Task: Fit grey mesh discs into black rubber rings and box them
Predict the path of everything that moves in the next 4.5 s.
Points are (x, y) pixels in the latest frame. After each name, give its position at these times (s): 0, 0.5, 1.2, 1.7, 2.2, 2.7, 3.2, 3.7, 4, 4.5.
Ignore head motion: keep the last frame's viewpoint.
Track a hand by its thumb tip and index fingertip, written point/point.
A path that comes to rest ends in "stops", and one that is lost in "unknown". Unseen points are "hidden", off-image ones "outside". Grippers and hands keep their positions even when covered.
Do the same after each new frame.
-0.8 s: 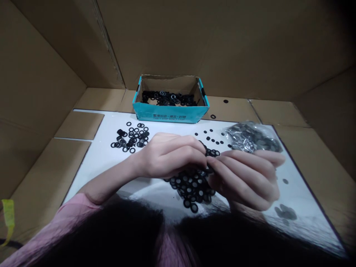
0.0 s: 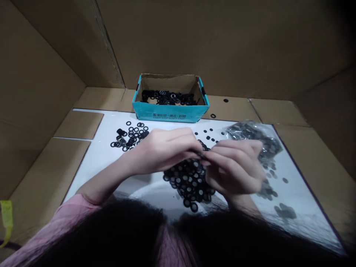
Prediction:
black rubber ring with mesh disc: (201, 155) (200, 154) (203, 156) (202, 158) (198, 155) (198, 156) (200, 154) (208, 162) (209, 168) (194, 177)
left hand: (198, 158)/(199, 157) (204, 171)/(207, 152) (206, 178)/(209, 151) (204, 175)/(210, 153) (201, 162)/(204, 144) (204, 165)/(203, 147) (207, 165)/(206, 144) (176, 154)/(178, 116) (155, 138)/(155, 112) (132, 134)/(129, 127)
right hand: (204, 157)/(200, 160) (204, 155)/(194, 159) (200, 154)/(190, 159) (204, 155)/(194, 154) (200, 160)/(192, 147) (202, 156)/(193, 148) (204, 154)/(193, 146) (214, 173)/(198, 153) (208, 173)/(197, 160) (191, 179)/(191, 168)

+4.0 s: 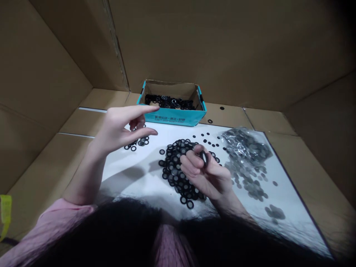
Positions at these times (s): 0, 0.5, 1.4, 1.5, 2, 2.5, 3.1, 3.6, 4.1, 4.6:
black rubber ring with mesh disc: (204, 158) (191, 166) hidden hidden hidden hidden hidden hidden hidden hidden
black rubber ring: hidden hidden hidden hidden hidden hidden hidden (137, 133) (146, 129) (156, 126)
grey mesh disc: hidden hidden hidden hidden hidden hidden hidden hidden (255, 171) (231, 167)
left hand: (159, 134)/(160, 111) (136, 132)/(133, 126) (129, 137)/(125, 133) (131, 137)/(127, 133) (138, 134)/(133, 131) (137, 134)/(134, 130) (135, 134)/(136, 132) (136, 134)/(136, 133) (145, 128)/(143, 127) (155, 126)/(153, 126)
right hand: (203, 162)/(195, 152) (188, 167)/(189, 159) (206, 156)/(203, 161) (206, 156)/(204, 161) (201, 161)/(203, 163) (199, 162)/(198, 160) (260, 174)/(256, 167) (255, 177)/(256, 179) (254, 171)/(256, 173) (234, 166)/(236, 167)

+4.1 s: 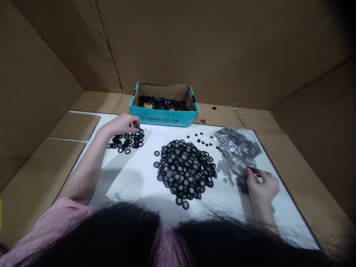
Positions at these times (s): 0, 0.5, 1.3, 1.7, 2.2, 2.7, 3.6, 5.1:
black rubber ring: (140, 131) (150, 128) (161, 131) (169, 136) (178, 139) (180, 140) (179, 142) (181, 146)
grey mesh disc: (247, 168) (225, 165) (229, 153) (193, 144) (180, 140) (180, 139) (179, 141) (181, 146)
left hand: (139, 130)/(137, 129) (149, 128)/(147, 127) (159, 132)/(157, 130) (166, 137)/(165, 134) (178, 144)/(178, 137) (179, 138)/(180, 136) (180, 141)/(176, 144) (182, 148)/(179, 149)
right hand: (245, 168)/(248, 170) (227, 164)/(229, 165) (230, 151)/(230, 153) (194, 143)/(194, 148) (181, 140)/(188, 137) (180, 142)/(181, 149) (178, 145)/(180, 149) (181, 152)/(182, 154)

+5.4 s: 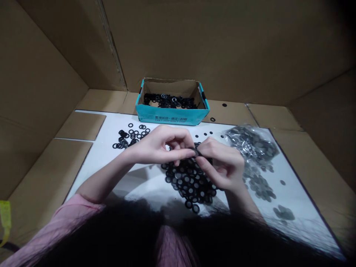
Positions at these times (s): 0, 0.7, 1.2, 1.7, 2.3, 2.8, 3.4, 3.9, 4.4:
black rubber ring: (196, 152) (192, 149) (201, 150) (195, 155) (192, 152) (198, 148) (194, 147) (205, 153) (194, 150)
grey mesh disc: (196, 152) (192, 149) (201, 150) (195, 155) (192, 152) (198, 149) (194, 147) (205, 153) (194, 150)
left hand: (196, 157)/(189, 156) (195, 153)/(191, 152) (202, 152)/(193, 152) (196, 160)/(191, 160) (193, 159)/(187, 157) (200, 154)/(194, 152) (193, 150)/(189, 153) (204, 165)/(204, 145) (192, 153)/(190, 155)
right hand: (194, 159)/(194, 163) (195, 155)/(196, 156) (202, 158)/(201, 163) (197, 161)/(195, 165) (196, 156)/(196, 163) (201, 153)/(200, 160) (197, 153)/(198, 159) (204, 149)/(200, 162) (198, 153)/(193, 158)

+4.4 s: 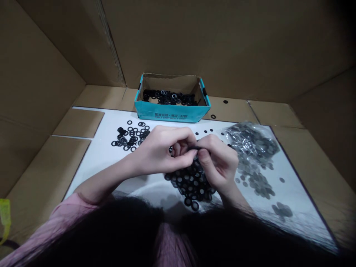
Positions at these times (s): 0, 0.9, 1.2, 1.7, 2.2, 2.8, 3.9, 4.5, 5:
black rubber ring: (194, 148) (205, 149) (203, 147) (201, 146) (201, 146) (204, 146) hidden hidden hidden
grey mesh disc: (194, 148) (205, 149) (203, 147) (201, 146) (202, 147) (204, 146) hidden hidden hidden
left hand: (192, 151)/(190, 153) (205, 160)/(206, 146) (203, 157)/(201, 146) (202, 151)/(196, 151) (202, 153)/(199, 147) (205, 160)/(201, 146) (125, 131)/(123, 130) (126, 133)/(123, 129) (125, 128)/(123, 126)
right hand: (199, 151)/(193, 156) (207, 142)/(201, 156) (208, 145)/(199, 151) (205, 149)/(198, 153) (208, 145)/(199, 151) (212, 138)/(199, 152) unknown

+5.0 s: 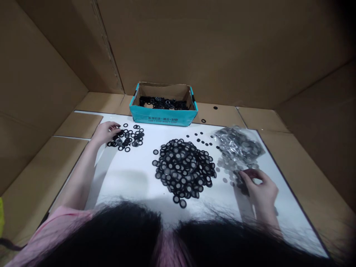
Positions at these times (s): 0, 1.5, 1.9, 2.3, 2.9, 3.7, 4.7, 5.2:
black rubber ring: (118, 130) (180, 141) (183, 143) (184, 143) (182, 143) (184, 138) (180, 142) (174, 147)
grey mesh disc: (239, 172) (180, 140) (182, 142) (183, 143) (182, 143) (184, 138) (180, 142) (174, 147)
left hand: (121, 130)/(120, 128) (179, 145)/(176, 145) (185, 146)/(175, 147) (185, 146)/(175, 147) (181, 149)/(172, 148) (185, 140)/(179, 142) (182, 146)/(177, 147) (175, 152)/(170, 151)
right hand: (241, 171)/(245, 173) (182, 142)/(182, 151) (184, 145)/(184, 153) (185, 146)/(185, 152) (184, 147)/(183, 153) (185, 141)/(186, 151) (184, 145)/(185, 153) (179, 147)/(181, 154)

